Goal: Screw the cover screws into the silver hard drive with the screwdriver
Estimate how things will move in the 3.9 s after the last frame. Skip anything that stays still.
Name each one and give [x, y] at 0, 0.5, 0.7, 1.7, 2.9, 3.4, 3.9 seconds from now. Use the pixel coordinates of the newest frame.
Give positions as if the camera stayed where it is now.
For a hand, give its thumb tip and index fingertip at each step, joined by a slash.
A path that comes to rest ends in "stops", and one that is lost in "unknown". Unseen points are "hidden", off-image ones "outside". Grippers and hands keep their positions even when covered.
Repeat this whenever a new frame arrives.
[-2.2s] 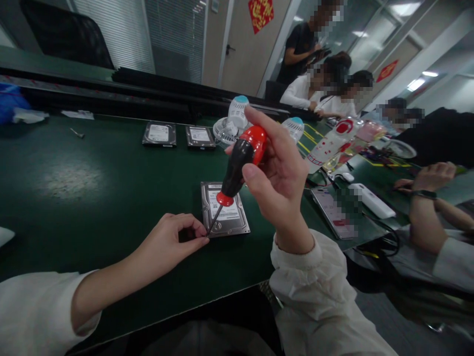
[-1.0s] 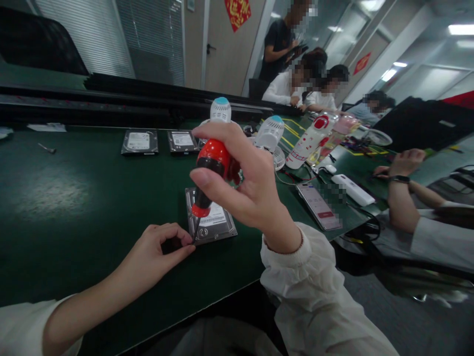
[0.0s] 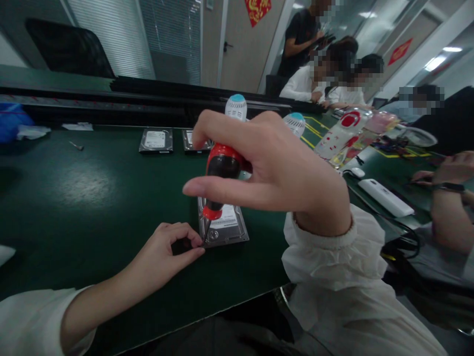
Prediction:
red and black screwdriver: [219, 176] [221, 175] [221, 173] [226, 176] [225, 183] [230, 175] [231, 184]
right hand: [195, 173]/[196, 157] [195, 177]/[191, 156] [192, 180]/[198, 152] [203, 174]/[208, 160] [212, 182]/[198, 157] [202, 179]/[207, 156] [209, 188]/[201, 153]

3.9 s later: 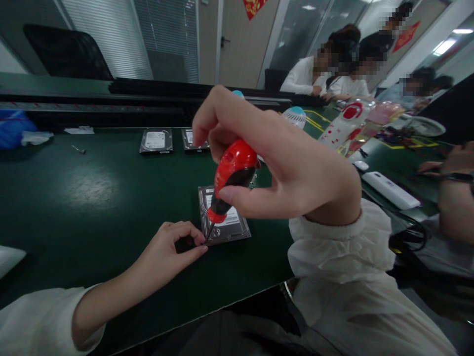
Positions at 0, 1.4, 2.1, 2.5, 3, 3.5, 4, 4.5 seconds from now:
right hand: [207, 186]/[199, 152] [204, 184]/[202, 148] [211, 169]/[206, 155] [206, 177]/[213, 156] [205, 176]/[212, 159] [217, 181]/[200, 157] [206, 184]/[204, 164] [201, 180]/[192, 140]

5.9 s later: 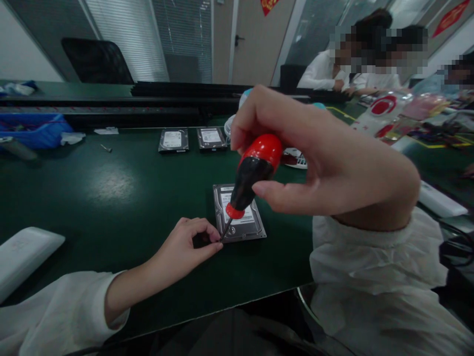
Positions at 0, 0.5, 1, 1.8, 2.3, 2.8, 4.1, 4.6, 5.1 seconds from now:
right hand: [245, 182]/[236, 155] [229, 181]/[235, 151] [242, 178]/[239, 162] [233, 179]/[241, 156] [236, 176]/[238, 148] [249, 187]/[238, 154] [231, 182]/[240, 166] [239, 186]/[234, 168] [235, 182]/[233, 166]

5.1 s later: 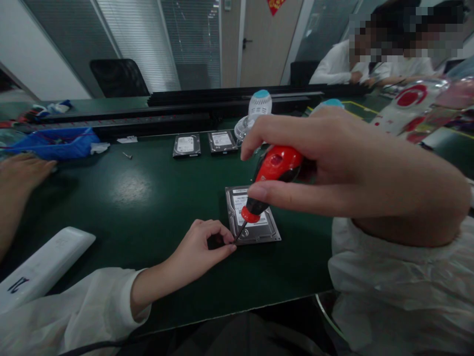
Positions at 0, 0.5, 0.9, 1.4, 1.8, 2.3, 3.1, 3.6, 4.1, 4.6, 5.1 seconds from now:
red and black screwdriver: [267, 181] [270, 181] [271, 182] [274, 183] [275, 184] [277, 182] [271, 180] [271, 181] [266, 176] [265, 180] [266, 181]
right hand: [252, 187]/[248, 171] [252, 190]/[257, 172] [255, 186]/[255, 170] [254, 190]/[256, 168] [262, 187]/[259, 164] [251, 186]/[260, 163] [253, 190]/[254, 167] [256, 188]/[258, 165] [252, 181]/[253, 154] [259, 187]/[245, 164] [252, 197]/[248, 166]

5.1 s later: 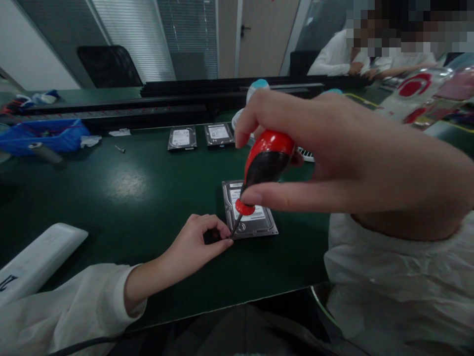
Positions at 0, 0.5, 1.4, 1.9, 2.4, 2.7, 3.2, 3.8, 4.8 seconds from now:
red and black screwdriver: [261, 171] [265, 172] [267, 173] [264, 170] [266, 175] [270, 175] [273, 175] [269, 174] [271, 168]
right hand: [246, 189]/[243, 155] [255, 175]/[249, 155] [248, 176]/[237, 142] [238, 182]/[247, 152] [253, 182]/[248, 160] [238, 186]/[260, 167] [257, 161]/[253, 150] [271, 159]/[256, 149] [250, 171]/[247, 137]

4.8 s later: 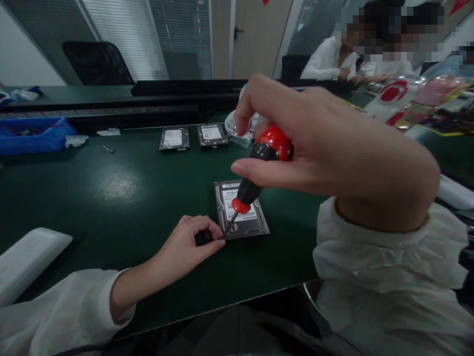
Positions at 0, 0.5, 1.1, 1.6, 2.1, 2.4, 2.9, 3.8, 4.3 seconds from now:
red and black screwdriver: [258, 167] [259, 167] [259, 178] [259, 172] [249, 165] [253, 168] [254, 166] [259, 169] [260, 170]
right hand: [237, 170]/[235, 137] [238, 173]/[237, 135] [244, 202]/[225, 131] [234, 178]/[229, 132] [226, 169]/[232, 137] [242, 171]/[222, 138] [233, 171]/[225, 132] [235, 167]/[230, 128] [239, 167]/[230, 125]

